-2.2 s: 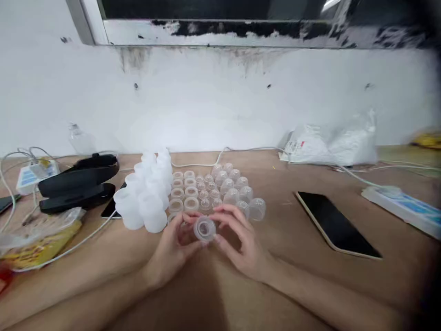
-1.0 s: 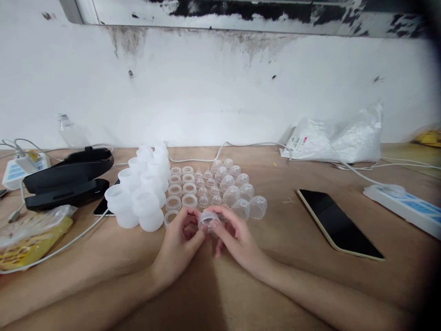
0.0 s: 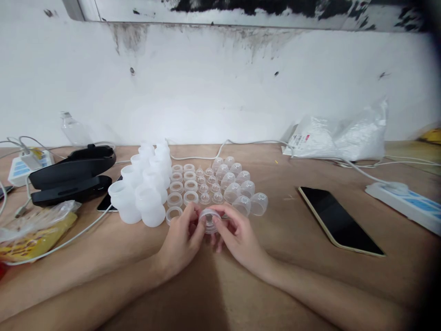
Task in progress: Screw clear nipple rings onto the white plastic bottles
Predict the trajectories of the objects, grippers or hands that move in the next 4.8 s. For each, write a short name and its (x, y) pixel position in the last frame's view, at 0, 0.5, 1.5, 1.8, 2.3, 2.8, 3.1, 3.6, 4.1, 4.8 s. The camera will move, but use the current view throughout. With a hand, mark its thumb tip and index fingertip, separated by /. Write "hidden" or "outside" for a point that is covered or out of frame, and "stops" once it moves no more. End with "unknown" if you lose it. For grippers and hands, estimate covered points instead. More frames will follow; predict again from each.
clear screw ring with nipple: (209, 220) (210, 219) (208, 220) (211, 223) (210, 226) (216, 218) (218, 222) (232, 211) (228, 208) (221, 218)
white plastic bottle: (150, 205) (150, 205) (150, 205) (150, 205) (150, 205) (150, 205) (153, 205) (195, 234) (186, 227) (191, 233)
left hand: (208, 218)/(206, 223) (211, 225)/(205, 220) (206, 215)/(205, 219) (206, 221)/(207, 224) (205, 227)/(206, 227) (176, 222)/(162, 196) (158, 204)/(143, 180) (204, 248)/(199, 213) (186, 228)/(190, 208) (194, 240)/(199, 224)
right hand: (211, 218)/(205, 213) (210, 224)/(207, 210) (210, 221)/(206, 213) (210, 221)/(204, 215) (210, 227)/(203, 214) (217, 224)/(211, 202) (223, 218)/(217, 209) (238, 213)/(230, 192) (232, 212)/(224, 201) (225, 229)/(220, 205)

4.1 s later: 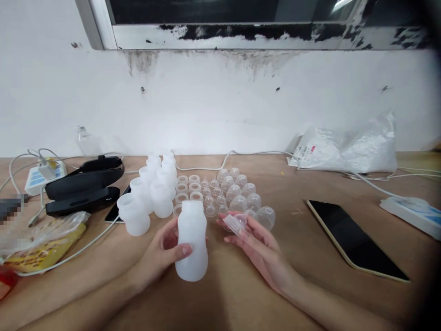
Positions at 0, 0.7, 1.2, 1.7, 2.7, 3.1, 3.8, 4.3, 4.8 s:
clear screw ring with nipple: (234, 223) (229, 235) (229, 244) (235, 237) (237, 236) (239, 236) (202, 191) (202, 196) (211, 205)
white plastic bottle: (192, 242) (197, 248) (195, 252) (201, 236) (203, 234) (205, 239) (180, 210) (178, 214) (187, 220)
clear dome cap: (265, 218) (265, 218) (265, 218) (265, 218) (265, 218) (265, 218) (265, 218) (272, 183) (245, 202)
left hand: (193, 245)/(197, 222) (201, 257)/(205, 238) (199, 251)/(196, 245) (188, 246)/(187, 213) (187, 243)/(185, 208) (186, 257)/(197, 232) (177, 222)/(170, 204) (167, 219)/(175, 205) (172, 225)/(181, 211)
right hand: (239, 228)/(230, 215) (231, 246)/(227, 220) (229, 262)/(221, 229) (230, 245)/(226, 224) (231, 247)/(228, 223) (235, 248)/(229, 222) (263, 207)/(269, 190) (279, 185)/(269, 180) (254, 206)/(245, 193)

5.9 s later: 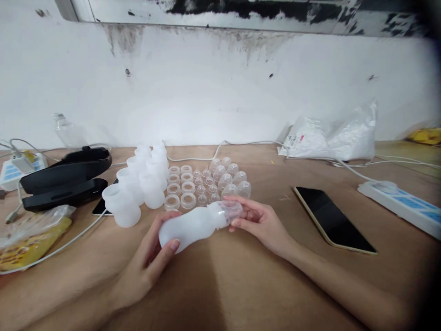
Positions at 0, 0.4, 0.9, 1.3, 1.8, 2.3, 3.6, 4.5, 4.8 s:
clear screw ring with nipple: (217, 215) (218, 218) (286, 143) (258, 146) stops
white plastic bottle: (187, 228) (190, 230) (261, 154) (253, 158) stops
clear dome cap: (228, 211) (228, 215) (297, 138) (260, 140) stops
clear screw ring: (174, 220) (174, 220) (174, 220) (174, 220) (174, 220) (174, 220) (184, 234) (193, 213) (196, 216)
clear silicone nipple: (221, 212) (221, 212) (221, 212) (221, 212) (221, 212) (221, 212) (210, 224) (219, 208) (212, 204)
left hand: (177, 236)/(180, 217) (181, 235)/(183, 219) (186, 239)/(182, 209) (187, 242)/(189, 217) (189, 268)/(207, 235) (191, 281)/(204, 234) (183, 245)/(190, 234) (194, 223)/(186, 206) (197, 229)/(191, 205)
right hand: (230, 221)/(222, 199) (227, 223)/(221, 203) (262, 155)/(280, 137) (249, 156)/(259, 144) (224, 220)/(211, 193) (213, 273)/(201, 233) (210, 227)/(208, 225) (220, 214)/(218, 202) (221, 216)/(208, 199)

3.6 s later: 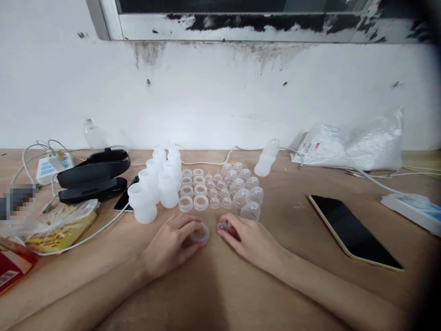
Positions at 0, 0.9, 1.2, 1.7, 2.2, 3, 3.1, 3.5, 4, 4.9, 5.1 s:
clear screw ring: (199, 234) (209, 213) (212, 217) (209, 216) (214, 219) (211, 224) (213, 225) (212, 225) (212, 219) (211, 225) (210, 225)
clear silicone nipple: (223, 226) (233, 211) (228, 206) (210, 215) (213, 220) (211, 225) stops
left hand: (198, 243)/(205, 234) (209, 223)/(202, 207) (212, 229)/(206, 206) (212, 226)/(208, 207) (215, 229)/(218, 212) (211, 223)/(208, 221) (211, 222)/(208, 221) (214, 219)/(209, 221) (213, 223)/(206, 216) (204, 230)/(205, 221) (202, 228)/(206, 221)
right hand: (224, 229)/(221, 227) (234, 216)/(233, 204) (235, 218)/(224, 201) (222, 229)/(212, 223) (217, 220)/(217, 209) (214, 219)/(209, 221) (213, 219)/(211, 224) (215, 219)/(212, 225) (214, 223)/(215, 216) (216, 231)/(213, 218) (216, 231)/(212, 218)

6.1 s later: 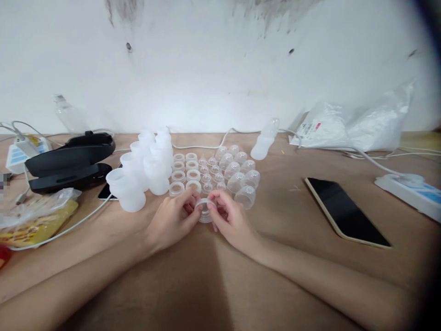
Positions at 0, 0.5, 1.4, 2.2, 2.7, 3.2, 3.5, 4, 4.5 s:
clear screw ring: (204, 211) (206, 199) (219, 193) (210, 209) (214, 202) (217, 199) (217, 200) (212, 206) (216, 201)
clear silicone nipple: (204, 210) (209, 193) (227, 193) (222, 207) (225, 202) (227, 199) (228, 201) (223, 205) (227, 201)
white plastic bottle: (127, 190) (127, 190) (181, 192) (178, 213) (183, 206) (185, 201) (187, 203) (181, 208) (186, 203)
left hand: (202, 208)/(201, 207) (197, 213)/(201, 195) (185, 205)/(179, 184) (176, 199)/(184, 201) (173, 220)/(192, 207) (179, 211)/(177, 179) (167, 216)/(188, 207) (174, 190)/(180, 210) (175, 214)/(173, 174)
right hand: (209, 205)/(208, 205) (206, 207)/(213, 178) (217, 199)/(219, 186) (209, 225)/(207, 198) (210, 211)/(209, 193) (212, 211)/(210, 188) (211, 211)/(209, 188) (210, 220)/(206, 195) (211, 212)/(209, 191)

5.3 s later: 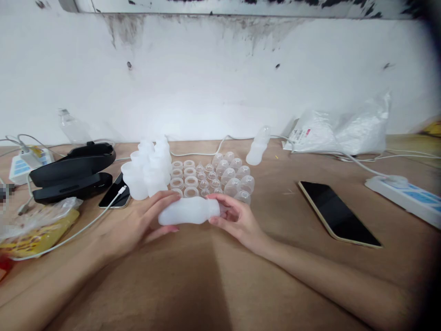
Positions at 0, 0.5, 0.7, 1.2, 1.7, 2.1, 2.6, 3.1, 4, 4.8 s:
clear screw ring: (214, 209) (214, 212) (214, 215) (199, 187) (195, 185) (196, 185) (213, 204) (217, 211) (289, 141) (273, 143)
clear silicone nipple: (224, 210) (224, 213) (225, 215) (207, 182) (203, 180) (204, 180) (223, 201) (228, 208) (297, 133) (277, 135)
white plastic bottle: (185, 211) (184, 214) (184, 216) (176, 201) (173, 200) (174, 201) (187, 212) (190, 219) (273, 159) (265, 158)
clear dome cap: (243, 199) (243, 199) (243, 199) (241, 203) (230, 192) (230, 193) (227, 200) (228, 208) (299, 132) (278, 134)
left hand: (171, 226)/(179, 197) (161, 224)/(186, 222) (161, 224)/(186, 223) (176, 213)/(169, 198) (172, 205)/(168, 197) (172, 206)/(169, 198) (183, 216)/(182, 205) (188, 226)/(187, 214) (186, 223)/(184, 210) (186, 236)/(193, 211)
right hand: (208, 221)/(205, 200) (210, 222)/(206, 200) (208, 221)/(204, 203) (236, 205)/(240, 195) (237, 189)/(228, 188) (238, 188)/(230, 189) (224, 213)/(223, 190) (222, 220)/(219, 198) (281, 141)/(292, 126) (238, 187)/(229, 170)

